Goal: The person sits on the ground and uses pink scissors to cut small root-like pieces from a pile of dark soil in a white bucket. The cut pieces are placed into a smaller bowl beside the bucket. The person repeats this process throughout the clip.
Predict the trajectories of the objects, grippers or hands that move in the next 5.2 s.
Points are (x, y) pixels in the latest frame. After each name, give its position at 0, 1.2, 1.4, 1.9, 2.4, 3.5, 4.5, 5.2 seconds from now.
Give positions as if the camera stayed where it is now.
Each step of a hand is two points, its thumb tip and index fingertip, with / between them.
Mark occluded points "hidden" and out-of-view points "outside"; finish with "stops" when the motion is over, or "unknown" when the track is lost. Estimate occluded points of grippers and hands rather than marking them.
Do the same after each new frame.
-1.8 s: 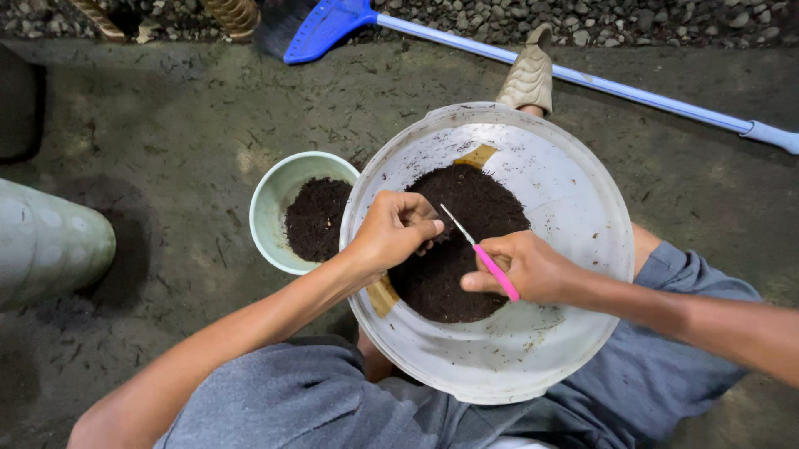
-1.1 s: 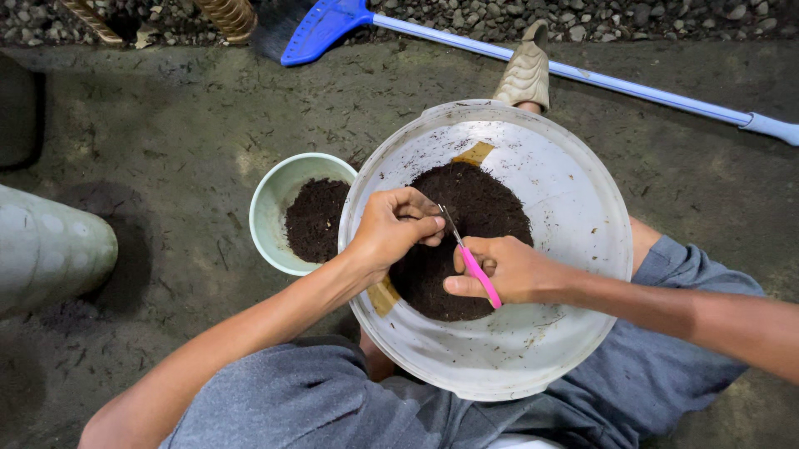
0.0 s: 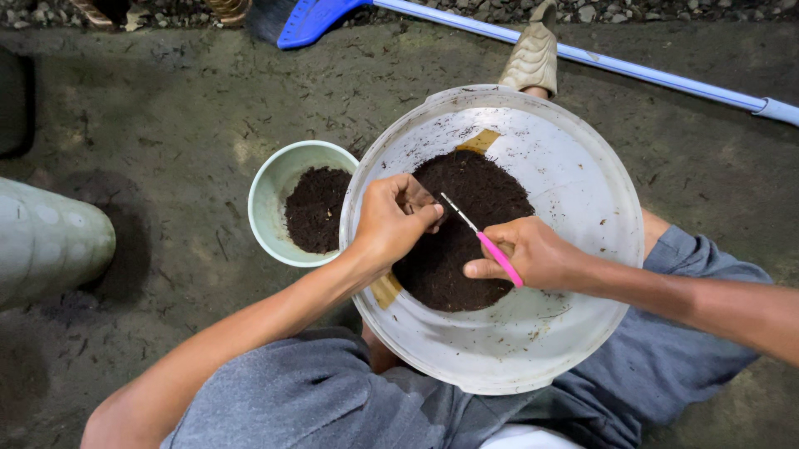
pink scissors: (487, 243) (480, 260) (482, 262) (481, 262) (473, 260) (493, 262) (479, 258) (470, 266)
dark root clump: hidden hidden hidden (308, 201) (255, 192) (431, 220) (425, 210) (438, 222)
left hand: (439, 209)/(431, 209) (330, 238)/(327, 198) (324, 220)/(315, 190) (312, 215)/(311, 201) (259, 202)/(267, 189) (440, 224)/(432, 207) (434, 216)/(421, 195) (431, 221)/(430, 193)
right hand: (468, 272)/(502, 269) (469, 291)/(483, 286) (471, 292)/(485, 286) (470, 291)/(487, 290) (462, 300)/(464, 277) (475, 294)/(486, 282) (462, 287)/(491, 287) (453, 298)/(473, 293)

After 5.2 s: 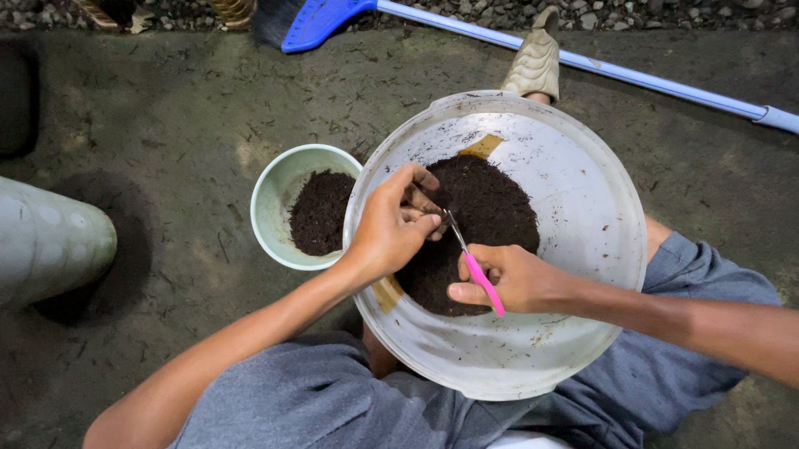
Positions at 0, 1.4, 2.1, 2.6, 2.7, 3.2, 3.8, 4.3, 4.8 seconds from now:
dark root clump: hidden hidden (279, 177) (446, 199) (446, 204) (442, 211) (444, 227) (446, 213) (444, 223)
left hand: (433, 218)/(432, 189) (314, 245)/(306, 216) (282, 180)/(280, 168) (445, 187)/(434, 183) (450, 191)/(437, 191) (441, 205)/(435, 203) (448, 224)/(414, 229) (437, 207)/(447, 197) (444, 216)/(440, 200)
right hand: (454, 294)/(475, 290) (462, 288)/(479, 293) (459, 291)/(468, 285) (442, 301)/(446, 262) (440, 293)/(447, 258) (462, 280)/(493, 284) (464, 289)/(495, 278) (463, 289)/(476, 282) (453, 290)/(473, 284)

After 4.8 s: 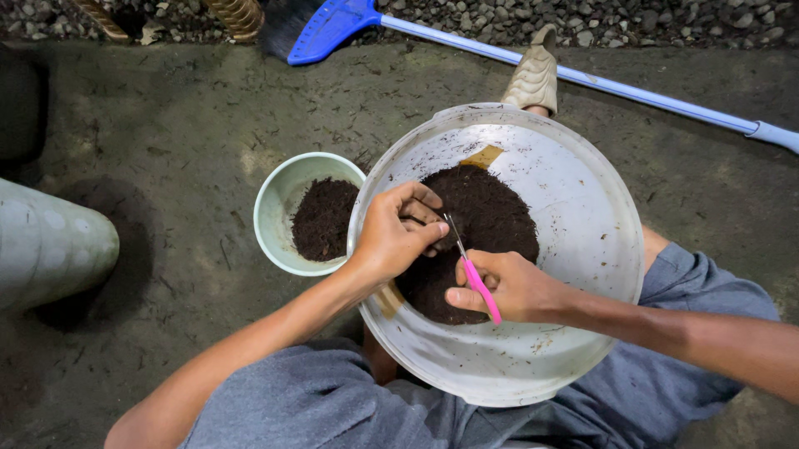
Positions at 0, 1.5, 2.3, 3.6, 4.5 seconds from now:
pink scissors: (468, 267) (476, 287) (479, 291) (492, 257) (498, 265)
dark root clump: hidden hidden (311, 206) (442, 223) (453, 238)
left hand: (443, 227)/(439, 211) (325, 230)/(331, 206) (318, 214)/(318, 201) (448, 232)/(429, 205) (451, 251)/(438, 209)
right hand: (452, 298)/(472, 292) (465, 327)/(475, 295) (475, 328)/(476, 293) (479, 291)/(512, 283) (492, 311)/(519, 278)

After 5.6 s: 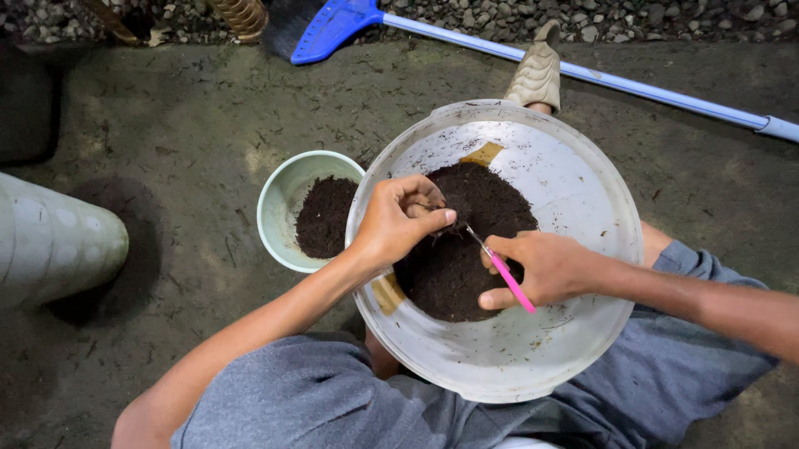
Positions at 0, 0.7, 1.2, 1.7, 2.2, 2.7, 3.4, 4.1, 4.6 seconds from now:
pink scissors: (497, 263) (490, 250) (488, 251) (495, 248) (478, 251) (486, 251) (474, 252) (488, 245) (476, 258)
left hand: (452, 217)/(440, 211) (445, 213)/(437, 198) (451, 220)/(440, 210) (443, 207)/(435, 203) (446, 219)/(448, 209) (440, 209)/(423, 202) (449, 216)/(421, 217) (388, 165)/(387, 149) (327, 258)/(317, 209)
right hand: (487, 306)/(492, 269) (476, 280)/(506, 274) (474, 284)/(498, 274) (479, 279)/(499, 272) (464, 280)/(485, 274) (471, 279)/(487, 276) (463, 279)/(481, 281) (472, 260)/(473, 272) (464, 282)/(472, 291)

